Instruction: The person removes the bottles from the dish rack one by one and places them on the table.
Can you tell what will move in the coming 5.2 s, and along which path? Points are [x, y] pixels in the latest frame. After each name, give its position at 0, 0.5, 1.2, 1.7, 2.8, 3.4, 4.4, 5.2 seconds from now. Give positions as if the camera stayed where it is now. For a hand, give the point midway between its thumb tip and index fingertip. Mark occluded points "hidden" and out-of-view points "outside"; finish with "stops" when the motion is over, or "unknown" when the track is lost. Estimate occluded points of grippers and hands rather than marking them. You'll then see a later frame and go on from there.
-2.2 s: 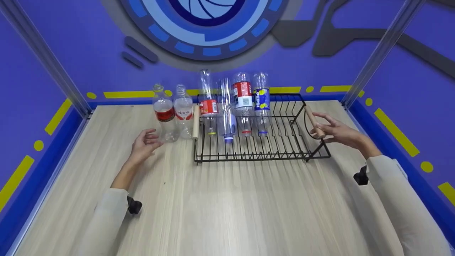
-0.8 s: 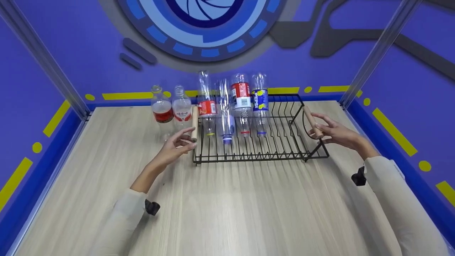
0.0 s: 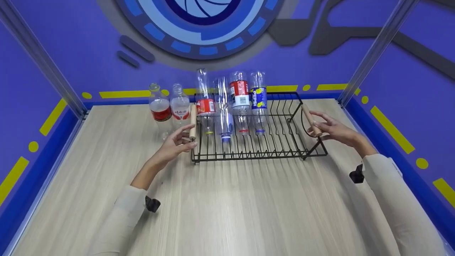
clear Pepsi bottle with blue and yellow label: [259, 100] [259, 100] [259, 100] [259, 100] [259, 100] [270, 97] [275, 91] [256, 110]
right hand: [314, 119] [314, 113] [290, 101] [273, 104] [265, 107] [277, 105] [285, 101] [271, 115]

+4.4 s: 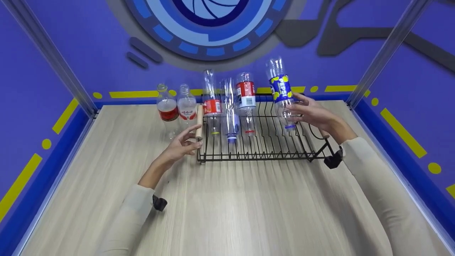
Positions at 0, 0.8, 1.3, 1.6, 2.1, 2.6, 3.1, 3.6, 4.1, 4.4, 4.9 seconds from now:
clear Pepsi bottle with blue and yellow label: [282, 92] [263, 111] [258, 126] [258, 131] [256, 137] [250, 145] [248, 147] [246, 148] [231, 136] [216, 125] [188, 104]
left hand: [204, 137] [204, 138] [204, 137] [203, 136] [215, 136] [228, 147] [230, 152] [228, 153] [215, 146] [201, 138] [178, 125]
right hand: [292, 103] [277, 117] [274, 125] [274, 130] [272, 134] [266, 140] [264, 142] [272, 140] [290, 126] [304, 121] [316, 118]

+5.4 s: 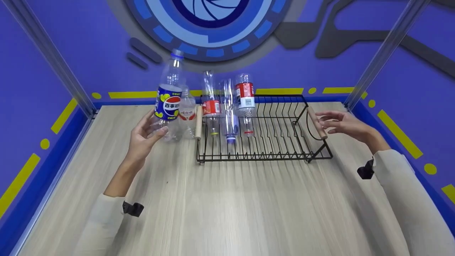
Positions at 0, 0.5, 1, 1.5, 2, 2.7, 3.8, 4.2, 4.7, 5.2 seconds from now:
clear Pepsi bottle with blue and yellow label: [169, 99] [154, 94] [133, 100] [133, 111] [141, 121] [146, 122] [149, 120] stops
left hand: [164, 121] [156, 119] [147, 121] [143, 127] [147, 132] [151, 136] [154, 135] [152, 139] [165, 142] [192, 141]

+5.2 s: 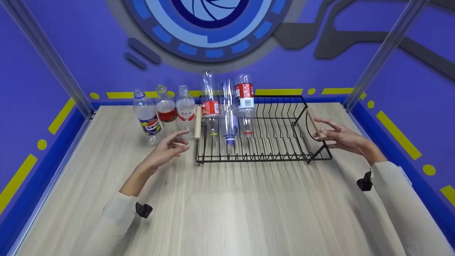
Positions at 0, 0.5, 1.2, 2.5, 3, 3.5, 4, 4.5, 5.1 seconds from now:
clear water bottle with red and white label and red neck ring: [245, 102] [245, 102] [245, 102] [245, 102] [245, 102] [245, 102] [245, 103] [246, 103] [257, 100]
left hand: [191, 142] [203, 143] stops
right hand: [320, 127] [320, 128] [320, 128] [295, 111] [272, 114] [258, 112] [250, 109] [251, 108] [261, 107]

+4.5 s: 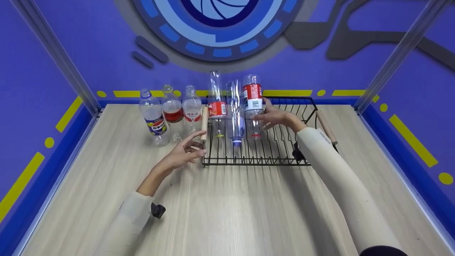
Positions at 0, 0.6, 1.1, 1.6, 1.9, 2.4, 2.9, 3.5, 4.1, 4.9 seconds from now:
clear water bottle with red and white label and red neck ring: [254, 105] [265, 102] [275, 98] [267, 114] [261, 129] [260, 142] [261, 144] [254, 152] [253, 154] [239, 151]
left hand: [208, 144] [208, 144] [208, 144] [208, 143] [208, 143] [208, 143] [205, 137] [228, 155] [237, 160] [225, 156]
right hand: [259, 110] [270, 109] [282, 108] [282, 117] [279, 128] [277, 138] [279, 139] [272, 145] [271, 149] [284, 139]

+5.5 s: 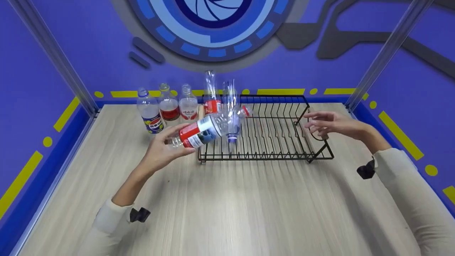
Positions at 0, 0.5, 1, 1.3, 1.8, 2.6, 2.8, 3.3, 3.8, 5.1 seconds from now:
clear water bottle with red and white label and red neck ring: [208, 129] [185, 117] [165, 109] [155, 108] [133, 109] [123, 114] [122, 115] [119, 122] [128, 125] [132, 124]
left hand: [195, 139] [174, 132] [162, 128] [156, 127] [141, 126] [134, 129] [133, 131] [131, 135] [137, 139] [136, 139]
right hand: [310, 124] [322, 123] [325, 126] [322, 129] stops

